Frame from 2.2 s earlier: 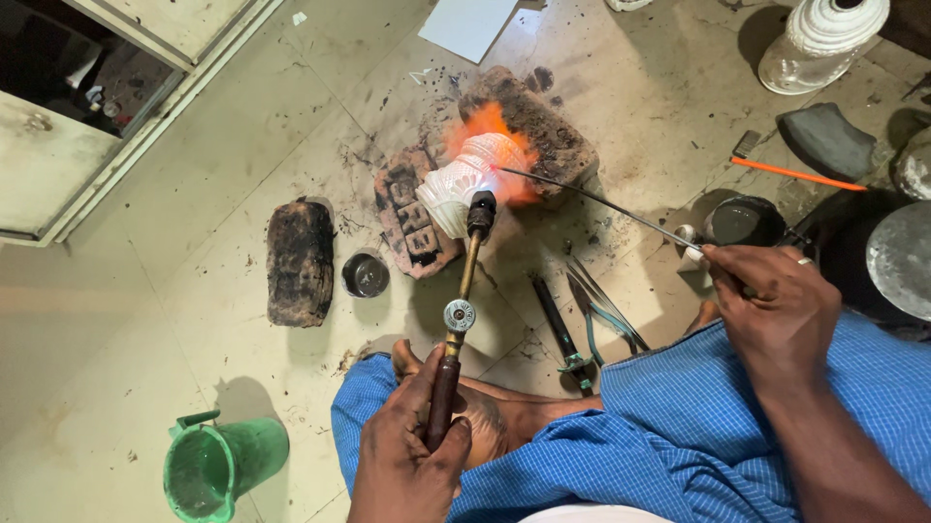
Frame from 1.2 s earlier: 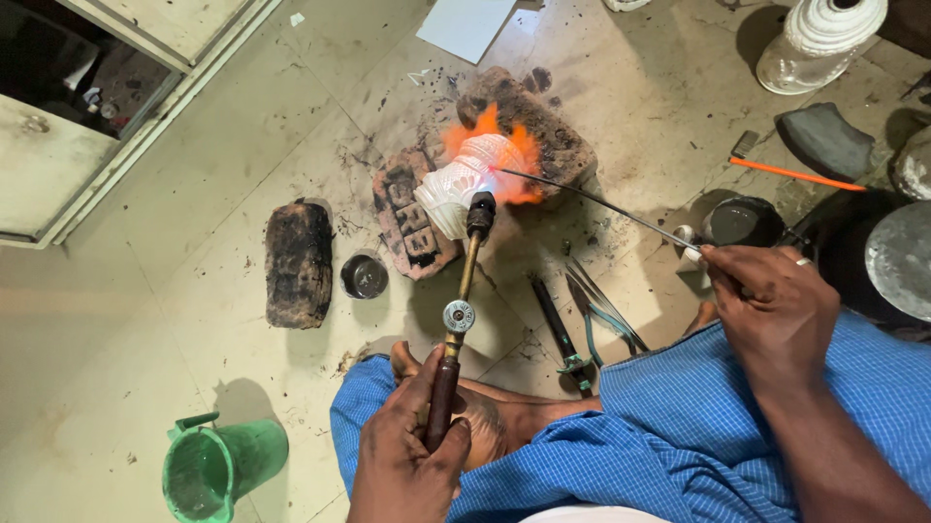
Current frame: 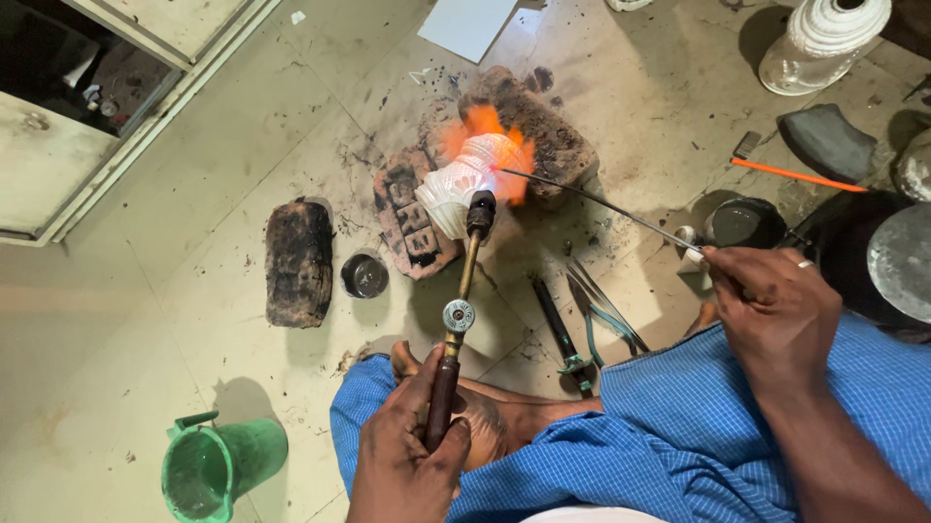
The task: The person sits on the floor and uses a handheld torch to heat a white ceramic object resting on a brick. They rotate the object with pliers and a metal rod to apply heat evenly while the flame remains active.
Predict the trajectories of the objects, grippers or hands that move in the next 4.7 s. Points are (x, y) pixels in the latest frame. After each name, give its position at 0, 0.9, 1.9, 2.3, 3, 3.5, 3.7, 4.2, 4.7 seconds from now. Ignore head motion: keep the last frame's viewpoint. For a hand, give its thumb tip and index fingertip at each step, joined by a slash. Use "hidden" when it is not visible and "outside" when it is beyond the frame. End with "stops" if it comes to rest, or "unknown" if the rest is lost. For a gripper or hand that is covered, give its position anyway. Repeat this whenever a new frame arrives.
brass gas torch with brown handle: (458, 320) (458, 323) (456, 330) (459, 328) (454, 328) (456, 330) (458, 330) (461, 328) (426, 337)
long thin metal rod: (626, 212) (628, 209) (624, 212) (627, 211) (628, 213) (630, 214) (630, 214) (634, 213) (701, 284)
left hand: (459, 424)/(442, 347) (456, 430)/(440, 345) (460, 437)/(437, 352) (460, 437)/(437, 352) (451, 439)/(434, 351) (452, 442)/(434, 352) (453, 441)/(435, 351) (459, 437)/(439, 351) (432, 454)/(407, 358)
right hand: (712, 271)/(714, 256) (719, 271)/(720, 257) (714, 270)/(714, 256) (713, 267)/(713, 258) (722, 275)/(722, 261) (721, 276)/(721, 262) (719, 274)/(721, 263) (723, 278)/(724, 263) (765, 344)/(764, 320)

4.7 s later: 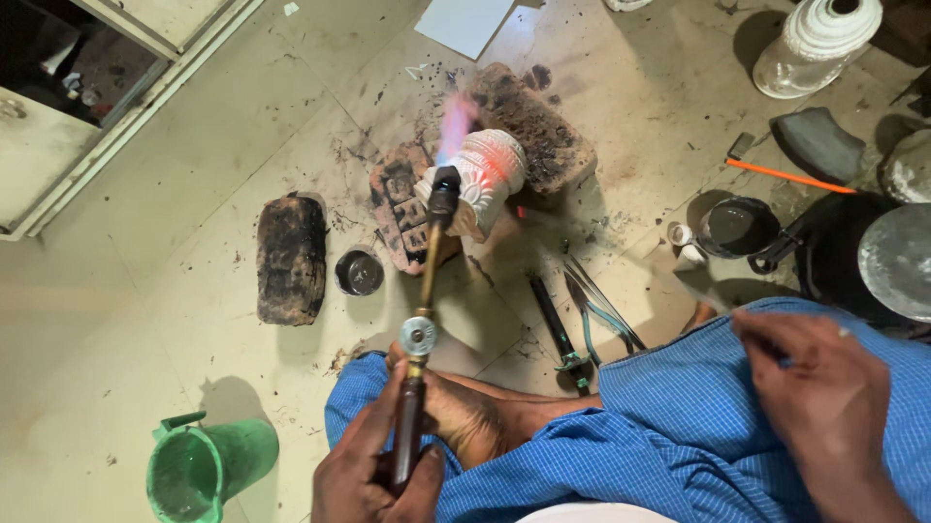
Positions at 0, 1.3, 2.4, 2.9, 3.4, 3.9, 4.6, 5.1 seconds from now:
brass gas torch with brown handle: (419, 334) (359, 354) (375, 341) (374, 343) (370, 343) (365, 342) (420, 317) (401, 297)
long thin metal rod: (684, 283) (490, 367) (651, 173) (632, 164) stops
teal-handled pliers: (595, 314) (595, 314) (595, 314) (605, 286) (602, 256) (552, 309) (496, 336) (504, 325)
left hand: (426, 451)/(399, 355) (402, 441)/(380, 391) (401, 407)/(380, 376) (400, 415)/(379, 376) (395, 417)/(376, 384) (390, 412)/(373, 380) (413, 399)/(407, 351) (396, 367)/(399, 333)
right hand: (745, 339)/(744, 316) (300, 427)/(277, 397) (690, 244)/(685, 218) (615, 314)/(634, 294) (628, 265)/(649, 267) (580, 282)/(568, 299) (530, 313)/(524, 329) (521, 324)/(516, 339)

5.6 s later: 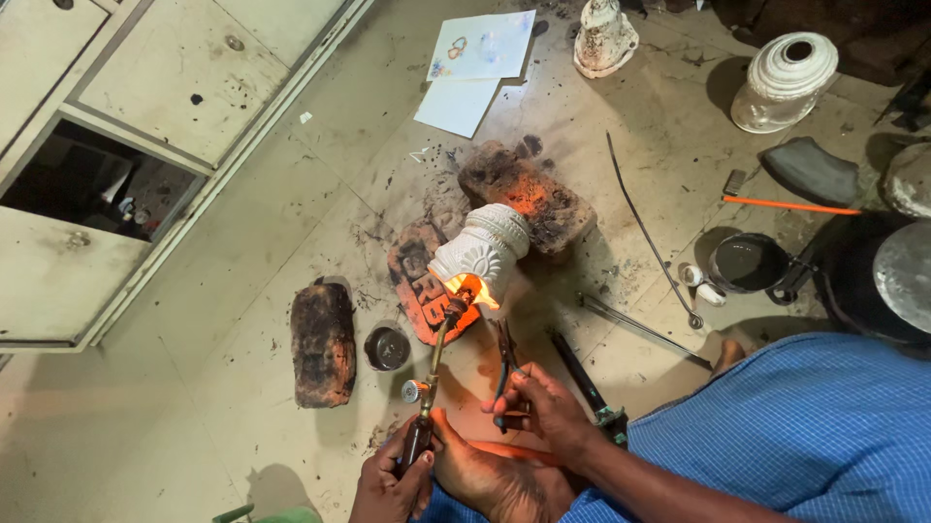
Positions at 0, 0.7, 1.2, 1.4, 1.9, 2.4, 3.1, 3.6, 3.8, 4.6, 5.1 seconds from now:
brass gas torch with brown handle: (431, 384) (428, 386) (421, 385) (421, 384) (410, 379) (411, 377) (407, 380) (412, 384) (411, 385) (416, 389) (422, 390)
white embossed vase-shaped piece: (482, 251) (482, 251) (471, 253) (472, 253) (474, 256) (473, 258) (457, 256) (458, 251) (469, 249) (467, 241) (470, 241)
teal-handled pliers: (508, 369) (481, 334) (475, 318) (480, 322) (491, 330) (490, 346) (480, 335) (479, 328) (483, 329) (480, 335) (493, 327)
left hand: (428, 455)/(428, 418) (428, 459)/(423, 419) (422, 455)/(414, 420) (421, 451)/(416, 418) (414, 445)/(412, 415) (413, 443)/(413, 415) (414, 444)/(415, 422) (416, 452)/(407, 417) (415, 450)/(407, 417) (422, 458)/(410, 421) (425, 458)/(412, 419)
right hand: (519, 372)/(515, 386) (487, 335)/(478, 356) (470, 330)/(464, 347) (479, 334)/(468, 349) (485, 346)/(477, 355) (494, 351)/(482, 366) (480, 345)/(478, 368) (480, 344)/(486, 357) (483, 345)/(492, 354) (483, 352)/(497, 352) (492, 342)/(505, 349)

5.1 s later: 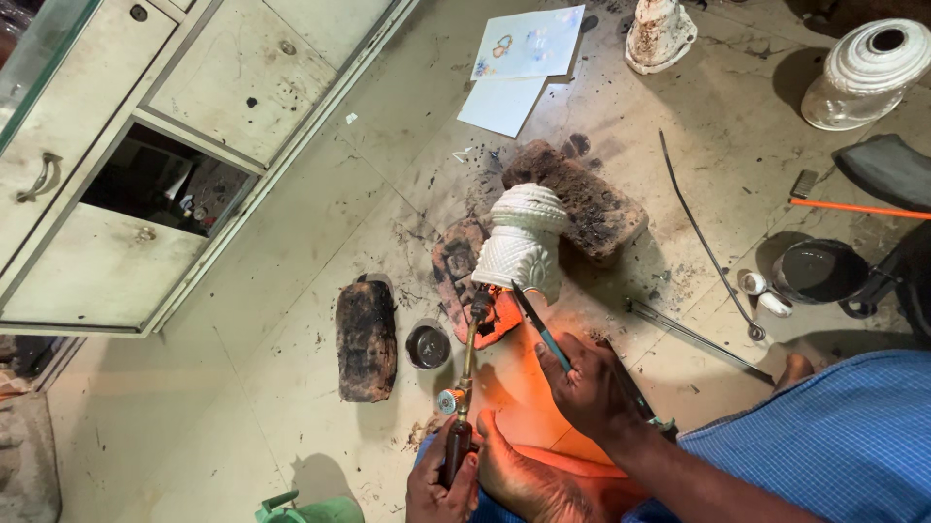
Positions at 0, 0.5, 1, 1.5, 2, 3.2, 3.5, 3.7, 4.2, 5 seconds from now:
brass gas torch with brown handle: (465, 389) (489, 376) (507, 372) (503, 374) (502, 373) (481, 406) (465, 401) (480, 395) (450, 396) (445, 383)
white embossed vase-shaped piece: (521, 241) (551, 225) (575, 203) (550, 220) (541, 231) (565, 233) (567, 256) (565, 257) (562, 245) (557, 248)
teal-handled pliers: (543, 330) (585, 306) (612, 297) (581, 315) (569, 317) (596, 334) (613, 335) stops
left hand: (468, 458)/(455, 418) (488, 448)/(478, 405) (500, 446)/(490, 403) (502, 445)/(487, 403) (502, 445)/(488, 406) (486, 481)/(466, 427) (477, 482)/(455, 432) (492, 473)/(474, 425) (469, 460)/(463, 432) (465, 440)/(457, 418)
right hand: (542, 346)/(555, 354) (583, 324)/(591, 337) (609, 313)/(627, 338) (582, 327)/(583, 354) (575, 324)/(571, 351) (605, 339)/(594, 361) (616, 338)/(607, 361) (620, 336)/(615, 362) (625, 333)/(620, 360) (616, 334)/(611, 361)

